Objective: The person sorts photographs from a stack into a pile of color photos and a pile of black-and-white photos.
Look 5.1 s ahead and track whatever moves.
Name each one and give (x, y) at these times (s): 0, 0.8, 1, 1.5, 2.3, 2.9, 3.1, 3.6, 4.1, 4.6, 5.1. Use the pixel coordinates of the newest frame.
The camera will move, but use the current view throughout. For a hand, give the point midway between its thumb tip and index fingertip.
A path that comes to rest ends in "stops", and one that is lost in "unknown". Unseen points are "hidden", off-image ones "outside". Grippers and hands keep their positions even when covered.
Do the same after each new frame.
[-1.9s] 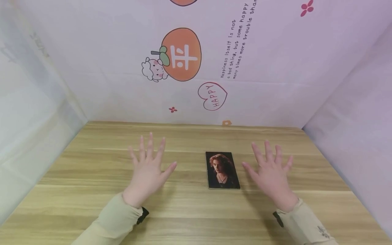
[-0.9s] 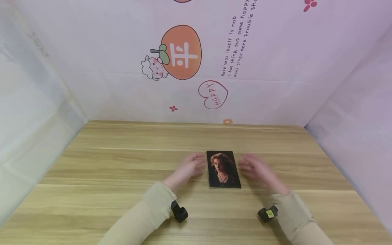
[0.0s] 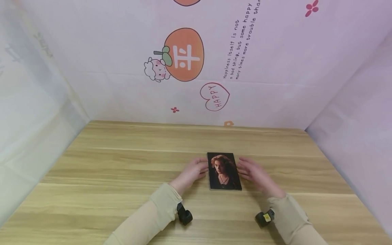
color portrait photo of a red-haired woman: (224, 171) (224, 169) (223, 168) (213, 168) (173, 164) (146, 165) (142, 167) (138, 169) stops
left hand: (212, 163) (212, 163) (211, 163) (202, 163) (163, 158) (138, 159) (134, 161) (130, 165) (130, 165) (130, 164) (139, 159)

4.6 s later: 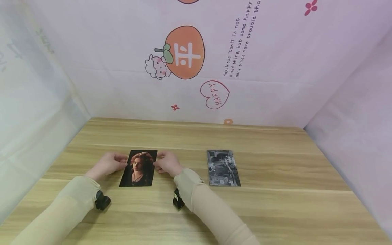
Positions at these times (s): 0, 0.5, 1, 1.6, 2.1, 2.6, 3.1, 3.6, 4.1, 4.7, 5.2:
left hand: (130, 161) (140, 156) (157, 156) (177, 156) (194, 160) (205, 164) (210, 163) (211, 164) (213, 171) stops
right hand: (159, 160) (162, 158) (178, 156) (200, 156) (215, 159) (229, 158) (235, 158) (238, 160) stops

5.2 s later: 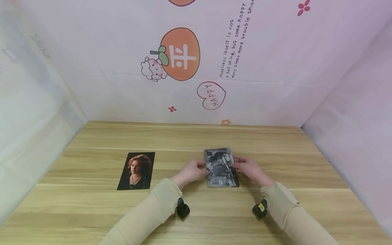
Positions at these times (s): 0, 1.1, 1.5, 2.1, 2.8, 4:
gray black-and-white photo: (221, 167) (209, 163) (194, 162) (182, 162) (180, 165) (178, 170)
left hand: (213, 170) (197, 160) (185, 159) (173, 161) (170, 164) (169, 165)
right hand: (235, 161) (227, 156) (213, 154) (201, 154) (198, 157) (199, 160)

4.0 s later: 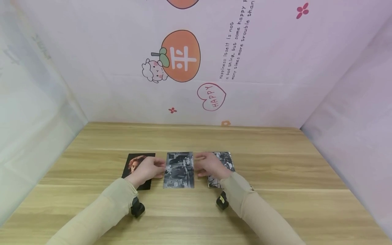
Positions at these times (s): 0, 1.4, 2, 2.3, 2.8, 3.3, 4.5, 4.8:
left hand: (169, 165) (196, 164) (206, 167) (210, 168) stops
right hand: (199, 161) (225, 164) (232, 164) (235, 164) (238, 164) stops

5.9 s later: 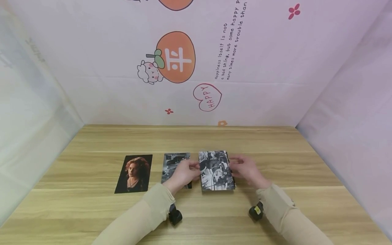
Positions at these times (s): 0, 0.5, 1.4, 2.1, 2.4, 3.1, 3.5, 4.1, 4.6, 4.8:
high-contrast black-and-white photo: (216, 170) (207, 172) (192, 172) (178, 170) stops
left hand: (204, 167) (196, 168) (181, 169) (168, 168) (164, 168) (164, 168) (165, 167) (165, 168) (167, 166) (170, 165)
right hand: (233, 162) (224, 164) (210, 163) (196, 161) (193, 161) (194, 161) (194, 160) (195, 161) stops

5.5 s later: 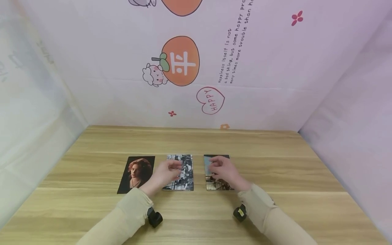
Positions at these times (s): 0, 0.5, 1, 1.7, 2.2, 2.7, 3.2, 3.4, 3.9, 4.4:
left hand: (186, 168) (196, 167) (206, 166) (211, 167) stops
right hand: (213, 164) (226, 165) (235, 163) (236, 163) (236, 163) (236, 163) (237, 163) (237, 162) (237, 162) (234, 163)

